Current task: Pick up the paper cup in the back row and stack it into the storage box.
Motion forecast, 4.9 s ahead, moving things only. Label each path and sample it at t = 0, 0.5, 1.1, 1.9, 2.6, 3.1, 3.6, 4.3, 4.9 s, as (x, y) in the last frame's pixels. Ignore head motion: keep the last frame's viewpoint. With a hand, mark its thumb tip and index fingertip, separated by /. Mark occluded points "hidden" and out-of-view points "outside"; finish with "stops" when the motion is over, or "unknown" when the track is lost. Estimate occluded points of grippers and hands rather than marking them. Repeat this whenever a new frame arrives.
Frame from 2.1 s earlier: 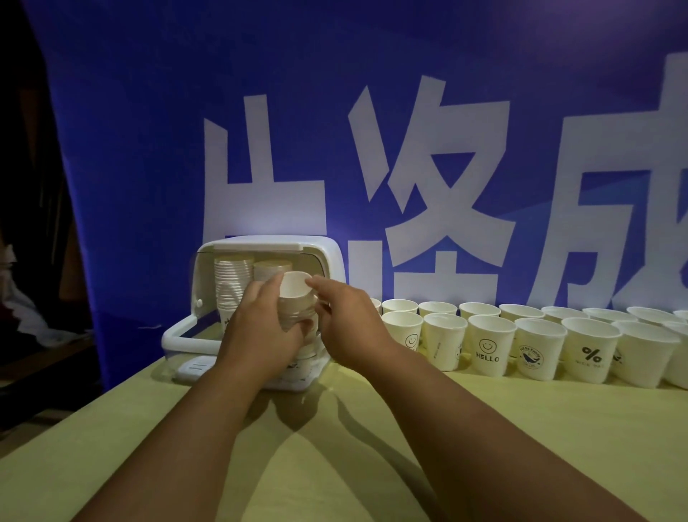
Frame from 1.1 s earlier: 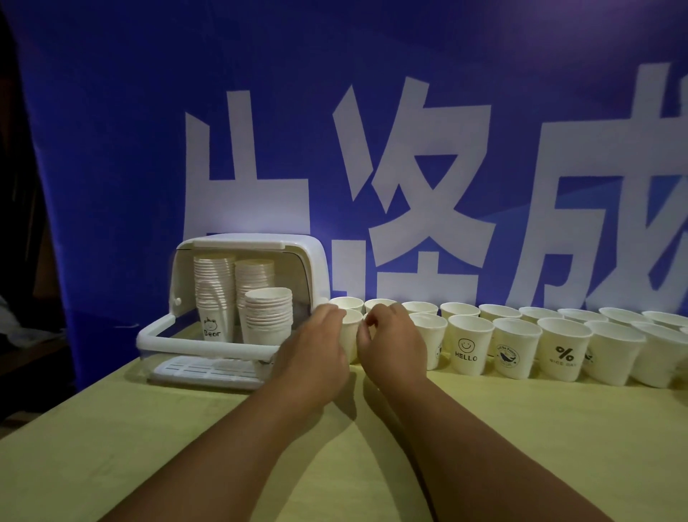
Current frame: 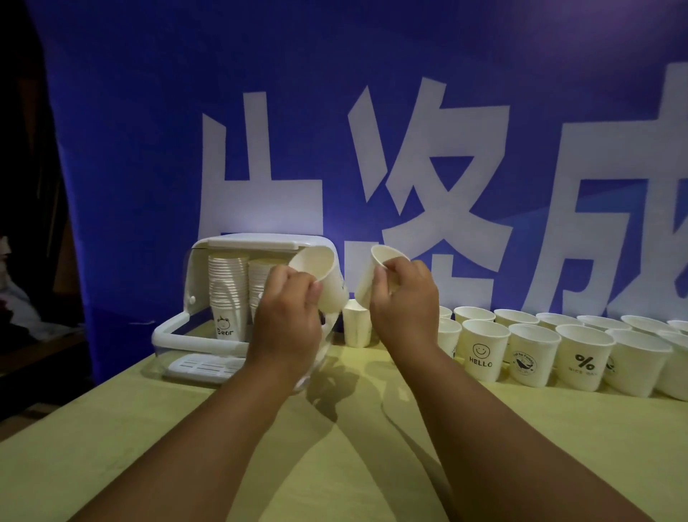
white paper cup: (321, 278) (273, 272) (283, 297) hidden hidden hidden hidden hidden hidden
paper cup with smiley print: (380, 274) (345, 245) (331, 252) (294, 271) (288, 294) (287, 293) (287, 293) (287, 293) hidden
paper cup with blue logo: (447, 337) (447, 337) (447, 337) (447, 337) (447, 337) (447, 337) (447, 337) (433, 336) (341, 268)
HELLO smiley paper cup: (484, 350) (484, 350) (484, 350) (484, 350) (484, 350) (484, 350) (484, 350) (471, 328) (398, 263)
left hand: (310, 278)/(309, 289) (263, 275)/(266, 278) (288, 299)/(277, 295) (303, 317)/(272, 240) (276, 294)/(275, 282) (323, 312)/(322, 298) (421, 397)/(407, 324) (421, 340)/(423, 344) (327, 279)/(325, 290)
right hand: (382, 266)/(384, 262) (351, 249)/(350, 243) (344, 253)/(343, 247) (312, 283)/(304, 266) (312, 342)/(296, 280) (370, 310)/(372, 314) (463, 357)/(481, 314) (463, 331)/(457, 324) (403, 264)/(400, 256)

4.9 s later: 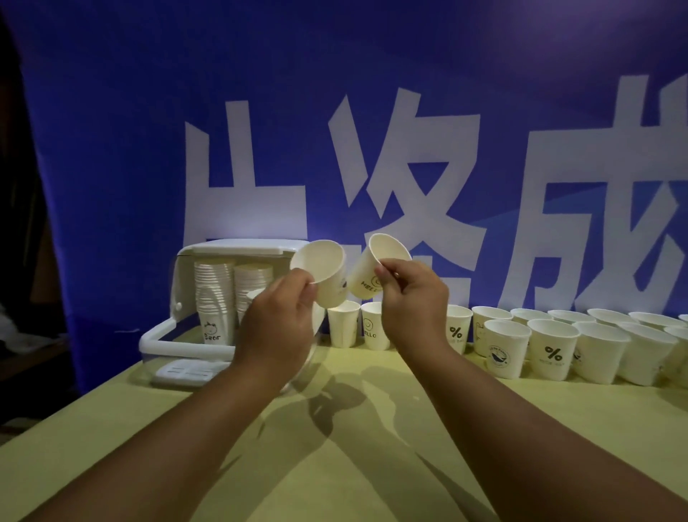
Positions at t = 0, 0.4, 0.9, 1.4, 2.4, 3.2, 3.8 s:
paper cup with blue logo: (321, 272) (250, 261) (254, 279) (272, 299) hidden hidden hidden
HELLO smiley paper cup: (376, 266) (324, 241) (308, 246) (292, 251) (274, 289) stops
left hand: (309, 283)/(308, 293) (239, 279)/(243, 284) (242, 288)/(244, 287) (281, 316)/(276, 298) (274, 319)/(251, 267) (343, 353)/(339, 359) (491, 358)/(500, 319)
right hand: (381, 267)/(379, 259) (336, 238)/(338, 227) (324, 242)/(324, 231) (312, 249)/(309, 242) (292, 334)/(280, 277) (398, 348)/(393, 350) (542, 354)/(552, 317)

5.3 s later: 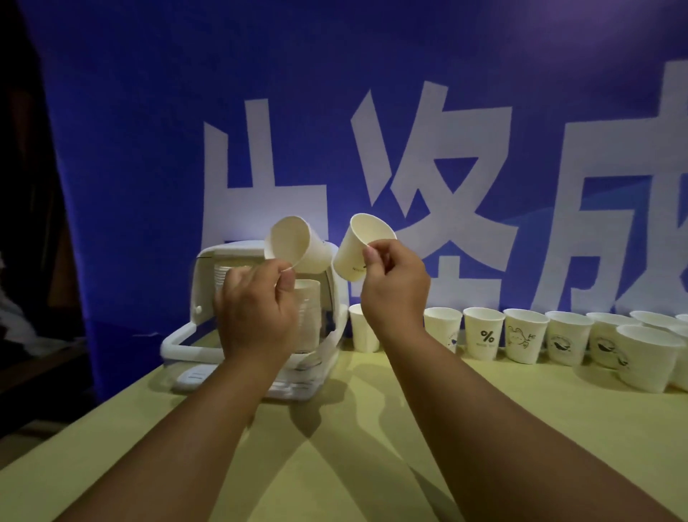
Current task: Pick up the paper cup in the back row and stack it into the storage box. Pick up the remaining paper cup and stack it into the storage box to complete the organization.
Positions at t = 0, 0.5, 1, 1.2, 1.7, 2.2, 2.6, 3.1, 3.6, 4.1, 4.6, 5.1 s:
stack of nested paper cups: (304, 325) (304, 325) (304, 325) (304, 325) (304, 325) (303, 323) (303, 320) (306, 312) (312, 303) stops
paper cup with whale logo: (300, 245) (280, 268) (302, 290) (298, 295) hidden hidden hidden hidden hidden hidden hidden hidden
paper cup with percent sign: (362, 248) (346, 258) (328, 252) (313, 259) (304, 283) (301, 284) (300, 288) (306, 276) hidden hidden hidden hidden
left hand: (283, 269)/(286, 274) (264, 269)/(260, 279) (320, 314)/(296, 278) (318, 315)/(272, 246) (317, 314)/(287, 256) (288, 288)/(284, 275) (293, 300)/(287, 292) (289, 307)/(296, 293) (310, 322)/(310, 332) (387, 358)/(384, 346) (414, 353)/(401, 300) (408, 328)/(408, 333)
right hand: (371, 247)/(368, 247) (357, 254)/(355, 250) (344, 249)/(341, 246) (329, 252)/(325, 248) (320, 279)/(316, 255) (318, 323)/(313, 274) (315, 343)/(314, 277) (323, 348)/(313, 291) (342, 342)/(332, 323) (428, 379)/(420, 346) (441, 369)/(440, 310) (448, 343)/(441, 324)

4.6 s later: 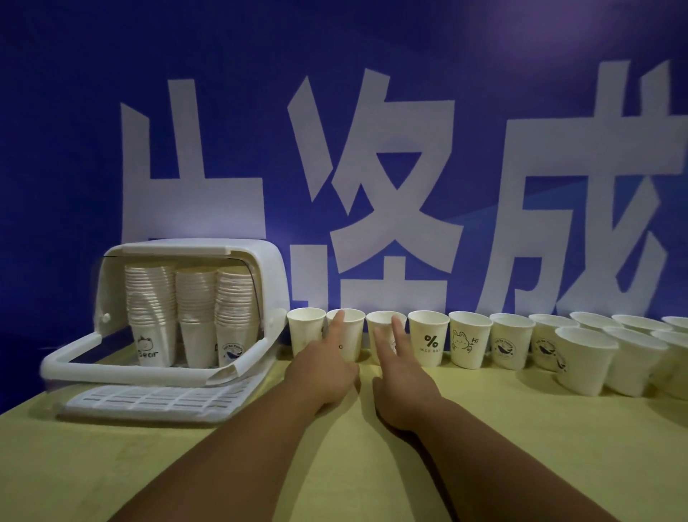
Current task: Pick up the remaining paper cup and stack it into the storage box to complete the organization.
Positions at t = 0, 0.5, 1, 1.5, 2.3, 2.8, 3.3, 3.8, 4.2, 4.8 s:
HELLO smiley paper cup: (345, 333) (348, 333) (327, 313) (203, 314) (212, 370) (213, 381) stops
paper cup with whale logo: (385, 334) (391, 333) (373, 294) (291, 280) (224, 293) (209, 336) (212, 349) stops
paper cup with percent sign: (306, 330) (306, 330) (306, 330) (306, 330) (306, 330) (306, 330) (306, 330) (306, 330) (307, 329) (305, 300)
paper cup with percent sign: (428, 337) (428, 337) (428, 337) (428, 337) (428, 337) (428, 337) (428, 337) (428, 337) (429, 331) (388, 301)
left hand: (353, 361)/(341, 304) (345, 334)/(345, 340) (320, 299)/(313, 308) (192, 311)/(187, 325) (198, 341)/(199, 354) (181, 311)/(191, 308) (194, 323)/(192, 336) (311, 345)/(313, 324) (319, 356)/(304, 308) (303, 302)/(303, 304)
right hand: (379, 378)/(379, 314) (387, 350)/(381, 330) (370, 295)/(368, 296) (295, 281)/(296, 277) (236, 290)/(240, 282) (227, 315)/(227, 309) (234, 335)/(234, 329) (362, 330)/(364, 326) (394, 360)/(416, 314) (388, 302)/(390, 298)

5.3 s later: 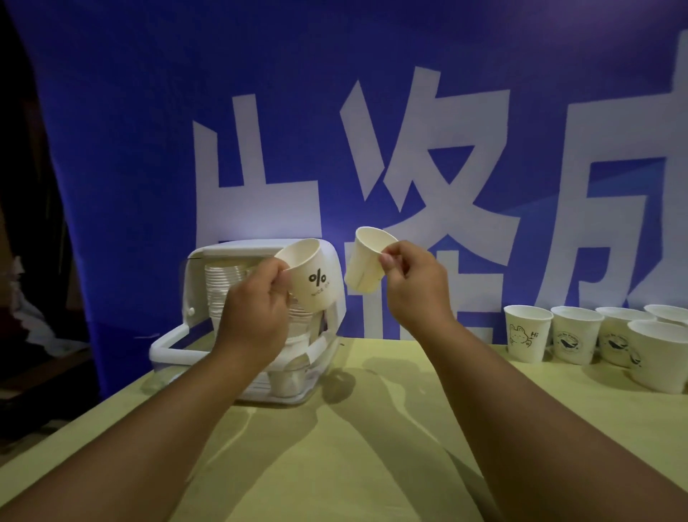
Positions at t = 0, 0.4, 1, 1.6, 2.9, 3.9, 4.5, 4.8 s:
paper cup with percent sign: (307, 276) (273, 302) (278, 340) hidden hidden hidden hidden hidden
paper cup with percent sign: (370, 259) (318, 264) (293, 292) (283, 323) (283, 328) (283, 328) (283, 328) hidden
paper cup with cartoon cat: (527, 333) (527, 333) (527, 333) (527, 333) (527, 333) (518, 328) (431, 312) (354, 289)
paper cup with whale logo: (575, 335) (575, 335) (575, 335) (575, 335) (575, 335) (563, 323) (475, 289) (403, 267)
left hand: (285, 269)/(291, 282) (255, 297)/(261, 308) (263, 318)/(269, 320) (261, 315)/(264, 278) (474, 362)/(468, 337) (522, 328)/(513, 326) (424, 306)/(418, 315) (333, 287)/(331, 305)
right hand: (383, 255)/(383, 251) (335, 257)/(332, 257) (309, 285)/(306, 282) (303, 321)/(296, 299) (529, 360)/(522, 353) (562, 332)/(564, 336) (474, 299)/(473, 303) (410, 272)/(409, 273)

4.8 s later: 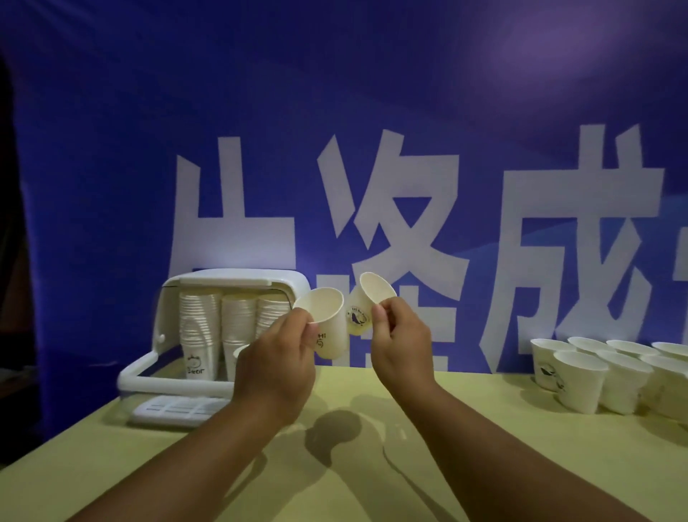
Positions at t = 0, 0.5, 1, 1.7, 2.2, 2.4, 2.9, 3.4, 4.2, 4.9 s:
paper cup with cartoon cat: (326, 321) (249, 319) (256, 361) hidden hidden hidden hidden hidden hidden hidden
paper cup with whale logo: (369, 302) (312, 289) (268, 314) (261, 347) stops
HELLO smiley paper cup: (671, 387) (671, 387) (671, 387) (671, 387) (671, 387) (671, 387) (671, 387) outside outside (581, 367)
white paper cup: outside outside outside outside outside outside outside outside outside (587, 348)
left hand: (308, 319)/(304, 335) (235, 314)/(232, 329) (243, 346)/(246, 349) (249, 343)/(252, 346) (270, 350)/(270, 348) (306, 350)/(302, 343) (487, 381)/(483, 386) (620, 420)/(621, 425) outside (549, 360)/(541, 360)
right hand: (375, 306)/(374, 307) (330, 288)/(329, 291) (287, 308)/(287, 308) (274, 367)/(271, 329) (290, 361)/(293, 344) (327, 351)/(329, 349) (503, 382)/(503, 379) outside/(687, 391) outside (593, 349)/(595, 344)

